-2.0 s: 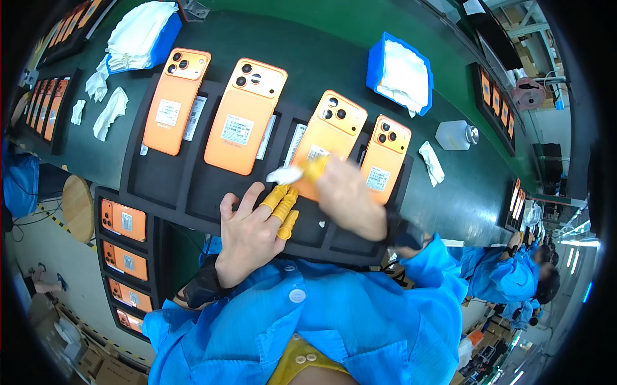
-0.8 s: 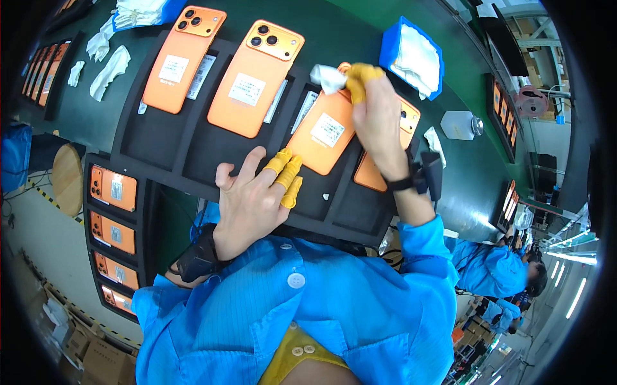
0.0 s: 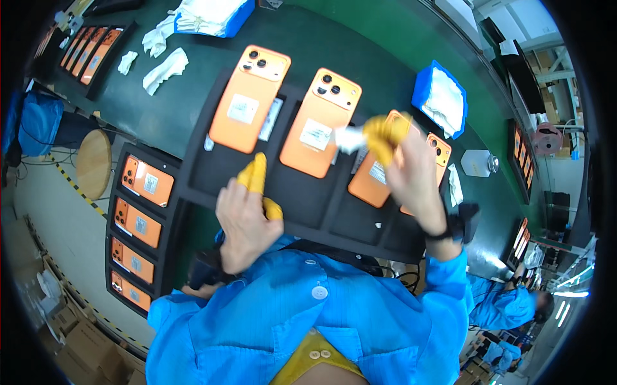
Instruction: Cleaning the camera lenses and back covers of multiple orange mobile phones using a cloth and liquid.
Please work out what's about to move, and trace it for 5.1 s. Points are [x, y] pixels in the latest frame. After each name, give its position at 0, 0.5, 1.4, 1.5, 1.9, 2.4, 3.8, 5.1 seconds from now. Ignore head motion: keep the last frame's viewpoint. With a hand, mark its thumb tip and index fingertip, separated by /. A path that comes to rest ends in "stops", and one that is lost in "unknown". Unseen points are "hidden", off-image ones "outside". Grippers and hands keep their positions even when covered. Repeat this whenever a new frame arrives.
white cleaning cloth: [350, 139] [310, 71] [308, 141] [295, 168] [296, 174] [293, 116] [241, 54] [242, 50]
left hand: [262, 202]/[257, 163] [282, 213]/[290, 193] [288, 213]/[287, 202] [286, 213]/[285, 199] [288, 210]/[282, 204] [290, 207]/[294, 192] [222, 192]/[228, 163] [224, 182]/[229, 151]
right hand: [372, 144]/[373, 129] [337, 82]/[332, 69] [337, 156]/[327, 140] [321, 184]/[311, 172] [323, 191]/[314, 181] [328, 129]/[317, 117] [264, 59]/[259, 52] [265, 52]/[259, 42]

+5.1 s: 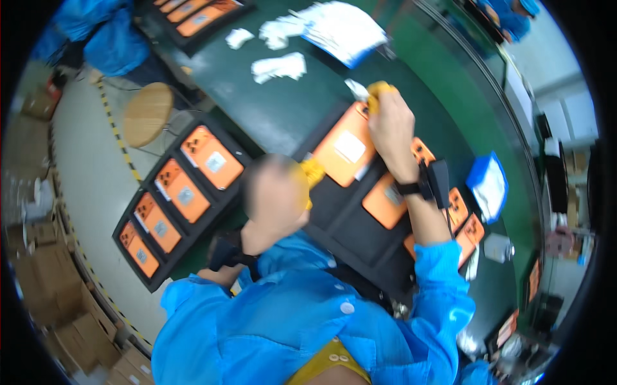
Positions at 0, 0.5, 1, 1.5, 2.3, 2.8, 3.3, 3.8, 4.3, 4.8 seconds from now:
white cleaning cloth: [358, 90] [327, 144] [311, 177] [351, 212] [387, 249] [400, 219] [398, 223] [397, 233] [474, 266] [503, 260]
left hand: [298, 197]/[316, 172] [305, 192]/[314, 169] [298, 187]/[306, 156] [337, 216]/[351, 189] [384, 251]/[390, 237] [395, 198]/[402, 187] [396, 200]/[400, 189] [391, 225]/[397, 196] [382, 301]/[405, 287] [349, 296]/[369, 285]
right hand: [375, 102]/[374, 91] [342, 164]/[337, 151] [333, 191]/[325, 180] [365, 222]/[358, 208] [396, 252]/[396, 231] [414, 227]/[410, 210] [420, 228]/[413, 216] [412, 243]/[406, 233] [479, 265]/[485, 254] [495, 271]/[501, 260]

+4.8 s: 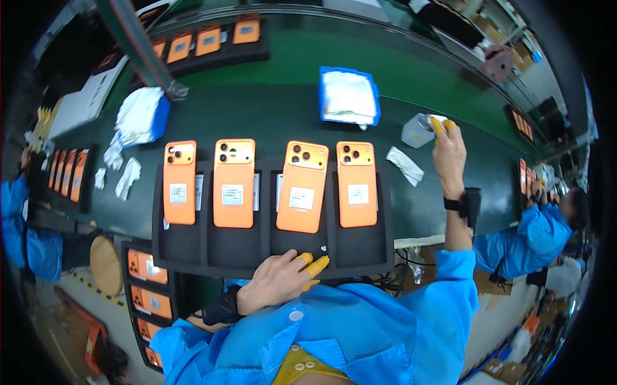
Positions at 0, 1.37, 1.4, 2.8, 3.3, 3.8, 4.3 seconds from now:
white cleaning cloth: [437, 121] [339, 159] [337, 156] [342, 162] [337, 160] [337, 155] [335, 173]
left hand: [308, 286]/[316, 264] [324, 246]/[313, 207] [324, 245]/[312, 205] [321, 247]/[318, 216] stops
right hand: [441, 137]/[436, 123] [346, 185]/[335, 168] [348, 183]/[337, 165] [356, 188]/[344, 171] [347, 188]/[336, 173] [346, 181]/[337, 163] [349, 197]/[338, 180]

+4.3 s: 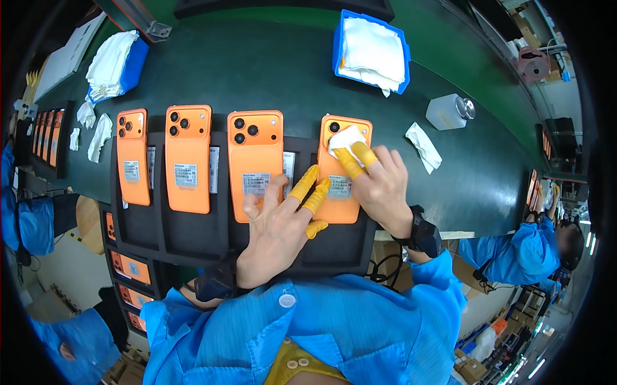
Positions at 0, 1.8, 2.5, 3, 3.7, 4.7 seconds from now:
white cleaning cloth: [345, 141] [353, 132] [373, 101] [347, 126] [378, 109] [335, 116]
right hand: [356, 172]/[347, 151] [362, 163]/[352, 144] [380, 130]/[371, 114] [362, 152]/[352, 140] [390, 134]/[381, 119] [350, 146]/[341, 131]

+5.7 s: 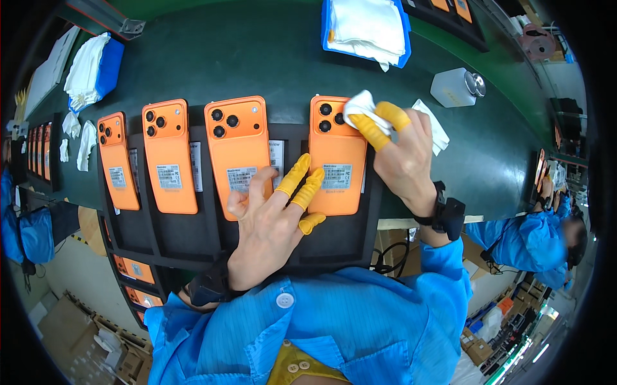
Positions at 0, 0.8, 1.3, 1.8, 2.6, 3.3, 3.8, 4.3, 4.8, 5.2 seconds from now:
white cleaning cloth: [362, 109] [344, 108] [341, 105] [345, 114] [338, 129] [351, 130] [372, 134] [329, 190] [309, 190] [307, 187]
left hand: [314, 218]/[310, 182] [317, 218]/[312, 181] [314, 218]/[310, 182] [319, 220]/[315, 181] [315, 220]/[312, 181] [312, 219]/[309, 180] [311, 216]/[310, 177] [301, 189]/[312, 157] [276, 190]/[282, 168] [246, 178]/[272, 165]
right hand: [372, 139]/[362, 118] [355, 145]/[346, 122] [351, 141]/[345, 117] [351, 152]/[347, 131] [345, 170]/[337, 151] [358, 165]/[347, 142] [377, 166]/[367, 143] [358, 193]/[329, 165] [358, 178]/[333, 162] [354, 193]/[329, 163]

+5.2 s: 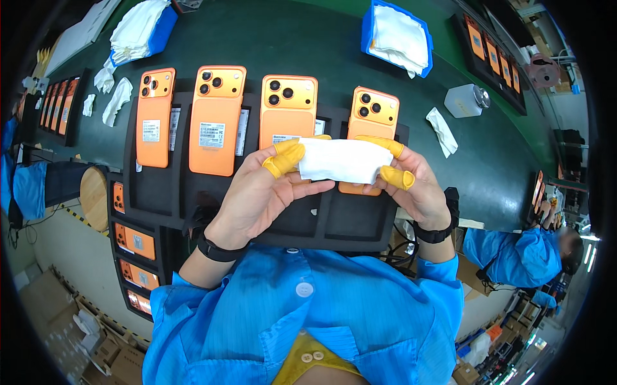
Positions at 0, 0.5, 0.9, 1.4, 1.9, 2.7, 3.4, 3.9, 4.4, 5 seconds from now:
white cleaning cloth: [342, 161] [336, 178] [346, 179] [346, 174] [313, 147] [301, 161] [471, 116] [483, 105] [430, 121] [369, 132]
left hand: [290, 144]/[311, 140] [297, 137]/[344, 154] [308, 154]/[339, 160] [332, 186]/[337, 176] [277, 141]/[303, 133] [299, 167]/[295, 137] [337, 247]/[346, 222] [305, 258]/[314, 247] [338, 205]/[348, 158] [334, 208]/[335, 170]
right hand: [383, 169]/[362, 145] [355, 201]/[347, 175] [384, 155]/[356, 158] [369, 161]/[360, 142] [341, 176]/[345, 156] [332, 178]/[312, 152] [462, 122]/[467, 109] [481, 118]/[482, 110] [431, 133]/[430, 118] [375, 155]/[371, 139]

